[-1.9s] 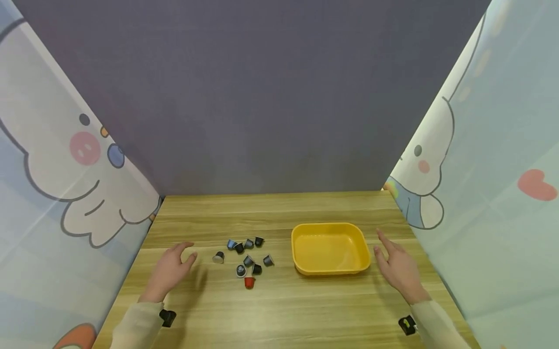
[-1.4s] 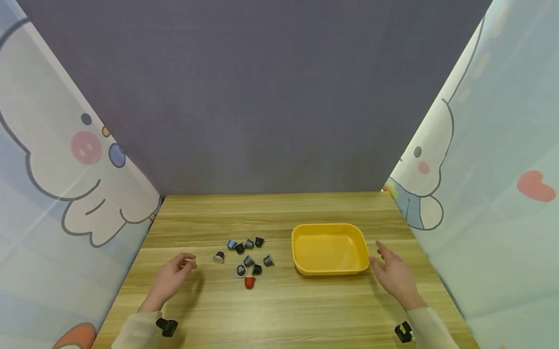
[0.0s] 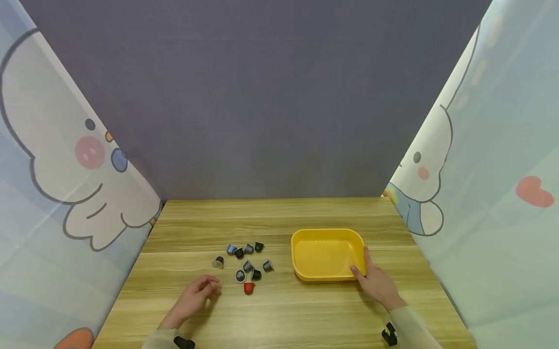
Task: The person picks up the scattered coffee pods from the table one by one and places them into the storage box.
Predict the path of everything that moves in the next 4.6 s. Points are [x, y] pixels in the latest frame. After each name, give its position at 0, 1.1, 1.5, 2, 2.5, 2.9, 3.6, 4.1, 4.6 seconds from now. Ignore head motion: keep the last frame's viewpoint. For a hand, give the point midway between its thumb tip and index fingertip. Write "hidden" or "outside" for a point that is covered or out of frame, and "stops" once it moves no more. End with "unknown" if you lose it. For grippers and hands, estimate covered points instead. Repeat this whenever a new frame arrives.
dark metallic coffee pod: [240, 276] [240, 276] [240, 276] [241, 275] [241, 274] [240, 274] [238, 265] [238, 261] [240, 253]
left hand: [212, 289] [227, 282] [234, 283] [239, 280] [239, 281] [238, 281] [236, 271] [235, 265] [237, 259]

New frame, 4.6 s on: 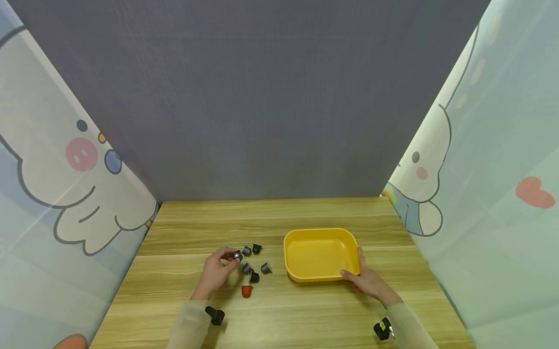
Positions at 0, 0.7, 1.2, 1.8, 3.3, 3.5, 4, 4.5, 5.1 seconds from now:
dark metallic coffee pod: [238, 256] [241, 248] [251, 240] [270, 237] [309, 230] [314, 231] [329, 233] [334, 239] [334, 243]
left hand: [235, 261] [239, 252] [249, 244] [269, 241] [311, 235] [318, 236] [333, 239] [340, 244] [339, 250]

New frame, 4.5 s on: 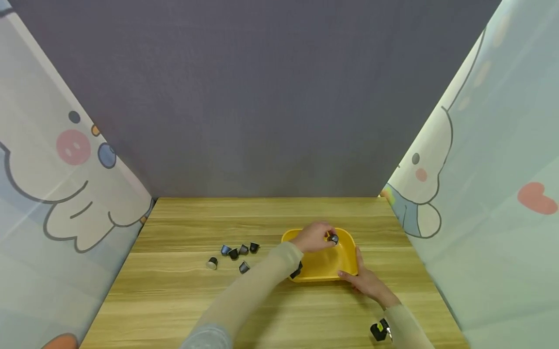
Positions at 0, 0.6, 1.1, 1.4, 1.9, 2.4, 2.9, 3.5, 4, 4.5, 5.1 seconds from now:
left hand: [338, 245] [337, 251] [334, 250] [334, 246] [336, 239] [333, 240] [319, 245] [296, 244] [266, 241] [231, 245] [206, 257]

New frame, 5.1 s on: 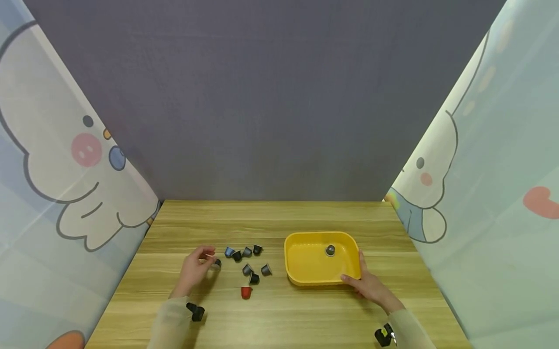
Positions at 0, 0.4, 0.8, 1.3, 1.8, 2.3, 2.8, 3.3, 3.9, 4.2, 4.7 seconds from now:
dark coffee pod with silver lid: [217, 264] [217, 264] [216, 263] [216, 264] [218, 264] [217, 262] [218, 256] [221, 251] [227, 250] [231, 249] [240, 250]
left hand: [210, 258] [212, 268] [212, 268] [213, 269] [213, 270] [212, 267] [214, 261] [216, 256] [223, 253] [227, 254] [237, 255]

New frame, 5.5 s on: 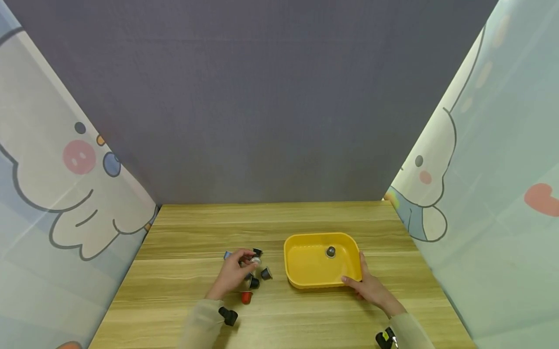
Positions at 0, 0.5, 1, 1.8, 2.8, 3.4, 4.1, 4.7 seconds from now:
dark coffee pod with silver lid: [256, 261] [266, 266] [271, 266] [276, 264] [279, 258] [285, 247] [305, 238] [315, 243]
left hand: [254, 265] [265, 270] [271, 269] [277, 269] [280, 262] [286, 250] [308, 242] [318, 246]

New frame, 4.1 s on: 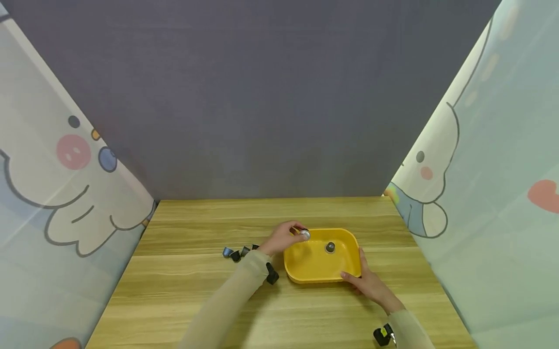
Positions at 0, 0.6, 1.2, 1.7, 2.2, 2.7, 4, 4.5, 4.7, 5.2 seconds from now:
dark coffee pod with silver lid: [305, 235] [315, 239] [328, 242] [331, 247] [329, 264] stops
left hand: [308, 238] [318, 242] [331, 246] [333, 248] [337, 241] [336, 236] [293, 239] [259, 238] [244, 237] [226, 242]

